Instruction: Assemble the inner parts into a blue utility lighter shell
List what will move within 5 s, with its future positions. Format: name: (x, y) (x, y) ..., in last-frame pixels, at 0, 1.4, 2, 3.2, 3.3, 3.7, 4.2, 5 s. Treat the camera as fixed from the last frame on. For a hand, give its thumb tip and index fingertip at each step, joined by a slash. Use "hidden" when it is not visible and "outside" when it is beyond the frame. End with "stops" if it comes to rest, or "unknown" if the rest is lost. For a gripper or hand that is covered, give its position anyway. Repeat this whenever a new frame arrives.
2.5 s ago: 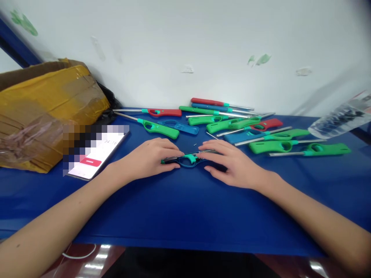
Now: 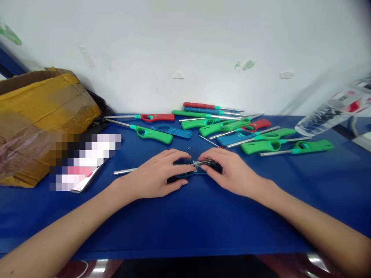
left hand: (185, 181)/(197, 171) (188, 177)/(192, 168) (189, 177)/(191, 168) (186, 169)/(189, 166) (186, 169)/(189, 166) (177, 167)/(184, 164) (171, 164)/(177, 165) (172, 163)/(175, 165)
right hand: (205, 166)/(199, 163) (206, 169)/(193, 166) (206, 168)/(192, 167) (203, 162)/(189, 156) (202, 163)/(190, 157) (205, 166)/(192, 166) stops

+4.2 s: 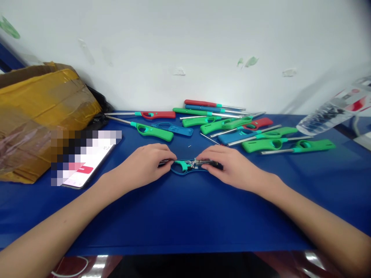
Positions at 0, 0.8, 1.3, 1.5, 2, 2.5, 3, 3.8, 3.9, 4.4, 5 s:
translucent lighter fuel tank: (206, 163) (207, 164) (207, 164) (207, 163) (205, 160) (204, 160) (203, 161) (202, 156) (201, 155) (196, 158) (182, 156)
left hand: (172, 161)/(178, 162) (173, 160)/(175, 163) (172, 160)/(174, 163) (172, 161)/(174, 163) (172, 161)/(174, 163) (172, 161)/(175, 163) (179, 166)/(180, 159) (186, 170)/(189, 163) (185, 171)/(189, 162) (185, 171)/(188, 160) (186, 160)/(186, 161)
right hand: (205, 165)/(196, 163) (204, 165)/(195, 162) (204, 167)/(196, 163) (205, 164)/(196, 162) (205, 162)/(195, 158) (203, 159)/(195, 155) (205, 163)/(194, 162) (198, 162)/(198, 155) (198, 161)/(197, 153) (196, 165)/(193, 156) (199, 161)/(195, 158)

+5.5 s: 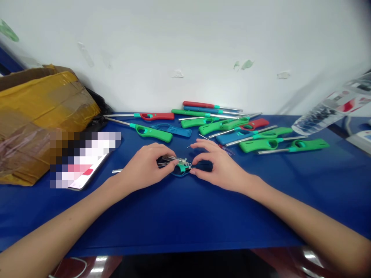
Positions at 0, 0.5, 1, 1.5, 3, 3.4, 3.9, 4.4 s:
open blue lighter shell with teal trigger and metal nozzle: (181, 169) (181, 167) (183, 159) stops
translucent lighter fuel tank: (173, 160) (175, 160) (176, 154) (175, 155) (175, 157) (172, 159) (175, 152) (189, 153)
left hand: (177, 161)/(176, 159) (184, 175)/(186, 153) (184, 167)/(186, 146) (185, 166)/(186, 148) (184, 161)/(186, 156) (179, 168)/(177, 151) (169, 156)/(170, 152) (188, 157)/(189, 148)
right hand: (192, 172)/(193, 169) (189, 164)/(192, 165) (192, 154)/(191, 157) (191, 151)/(191, 155) (197, 154)/(194, 155) (193, 148)/(192, 147) (191, 145)/(190, 146) (191, 145)/(189, 145)

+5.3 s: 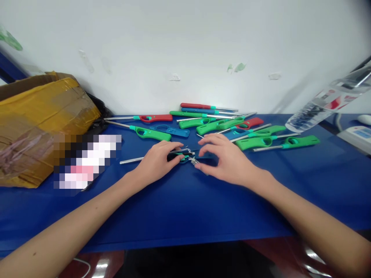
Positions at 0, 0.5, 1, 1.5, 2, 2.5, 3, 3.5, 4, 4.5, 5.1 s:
translucent lighter fuel tank: (201, 161) (201, 157) (201, 157) (201, 154) (202, 154) (202, 155) (198, 153) (201, 154) (202, 155) stops
left hand: (182, 157)/(184, 146) (178, 155)/(180, 147) (184, 150)/(194, 154) (184, 145)/(188, 147) (185, 146)/(189, 148) (184, 148)/(188, 149) (185, 148)/(189, 149) (185, 148)/(189, 149) (184, 148)/(188, 149) (183, 164)/(186, 151) (179, 166)/(183, 150)
right hand: (196, 164)/(200, 160) (199, 160)/(195, 157) (200, 161)/(195, 158) (200, 156)/(194, 151) (201, 155)/(196, 153) (202, 154)/(195, 154) (203, 153)/(196, 154) (203, 154)/(195, 153) (203, 156)/(195, 156) (201, 157)/(194, 156) (198, 163)/(189, 158)

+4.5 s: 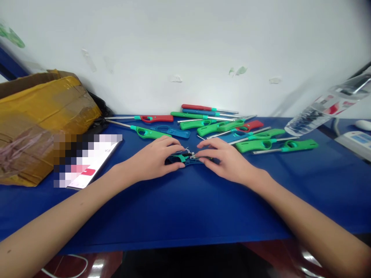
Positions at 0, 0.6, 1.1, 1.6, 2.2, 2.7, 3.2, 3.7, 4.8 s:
left hand: (184, 165)/(187, 153) (180, 168)/(185, 152) (180, 168)/(180, 153) (178, 166)/(179, 155) (176, 157)/(179, 158) (177, 156)/(179, 159) (177, 157)/(181, 159) (176, 156)/(178, 148) (171, 160)/(180, 159)
right hand: (202, 159)/(195, 158) (199, 165)/(190, 160) (200, 165)/(190, 158) (194, 154)/(188, 151) (194, 153)/(191, 156) (193, 155)/(191, 157) (193, 155)/(190, 158) (195, 153)/(191, 155) (197, 161)/(193, 162)

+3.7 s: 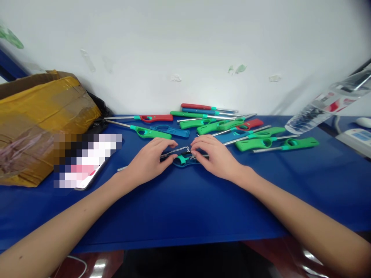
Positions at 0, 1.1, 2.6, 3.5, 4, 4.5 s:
left hand: (175, 155)/(178, 147) (170, 159)/(179, 158) (178, 157)/(179, 159) (179, 154)/(181, 157) (179, 153)/(181, 156) (183, 165)/(182, 155)
right hand: (194, 152)/(190, 154) (197, 160)/(193, 161) (193, 161)/(187, 160) (196, 154)/(187, 153) (188, 161)/(184, 156) (186, 160)/(184, 156)

